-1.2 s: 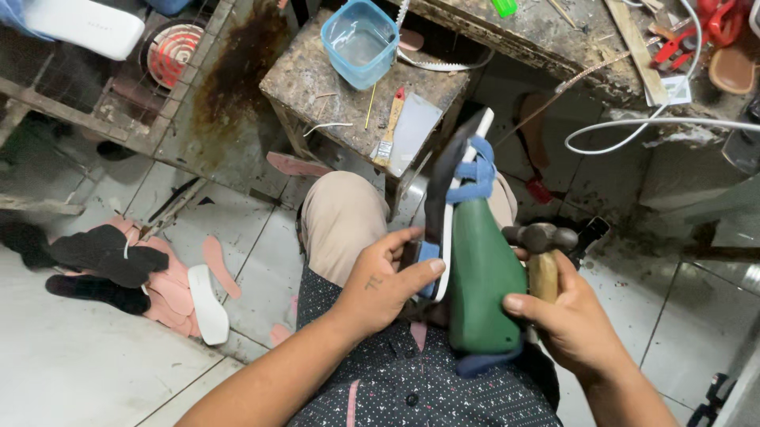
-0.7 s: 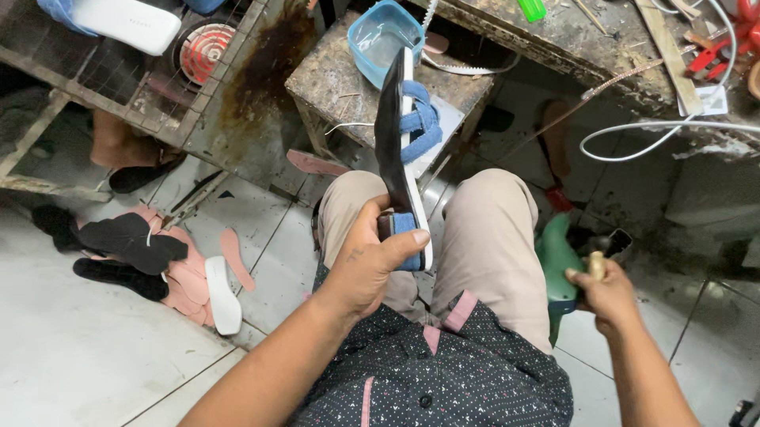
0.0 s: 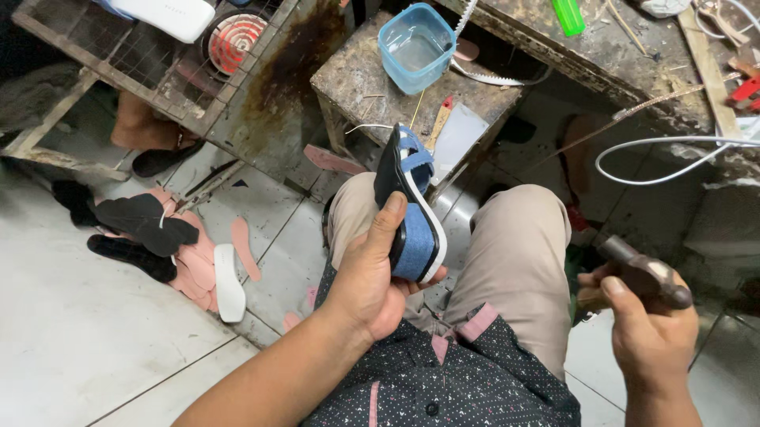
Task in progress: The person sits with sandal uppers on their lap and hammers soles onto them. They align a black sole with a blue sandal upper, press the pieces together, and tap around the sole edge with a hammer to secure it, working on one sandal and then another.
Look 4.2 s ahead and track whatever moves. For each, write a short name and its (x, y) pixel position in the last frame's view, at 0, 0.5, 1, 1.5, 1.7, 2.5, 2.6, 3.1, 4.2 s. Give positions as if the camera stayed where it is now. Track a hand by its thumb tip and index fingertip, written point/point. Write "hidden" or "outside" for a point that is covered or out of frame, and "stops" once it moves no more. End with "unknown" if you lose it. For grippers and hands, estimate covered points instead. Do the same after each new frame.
blue-strap heeled sandal with black sole: (410, 204) (406, 221) (425, 178) (417, 309) (419, 310) (358, 232) (397, 283) (421, 282) (363, 213)
ball-peen hammer with wooden handle: (645, 279) (494, 336) (568, 312) (512, 305) (586, 347) (491, 350) (550, 332) (493, 288) (543, 250)
left hand: (389, 201)/(422, 222) (387, 233)/(421, 246) (408, 262)/(354, 183) (396, 261)/(405, 221) (401, 268)/(401, 222) (416, 286)/(420, 245) (354, 226)/(368, 193) (388, 230)/(420, 242) (315, 155)/(365, 174)
right hand: (603, 284)/(609, 264) (454, 337)/(487, 310) (518, 323)/(550, 287) (495, 331)/(502, 293) (520, 354)/(545, 308) (480, 362)/(509, 326) (499, 341)/(517, 306) (471, 317)/(469, 292) (535, 276)/(553, 243)

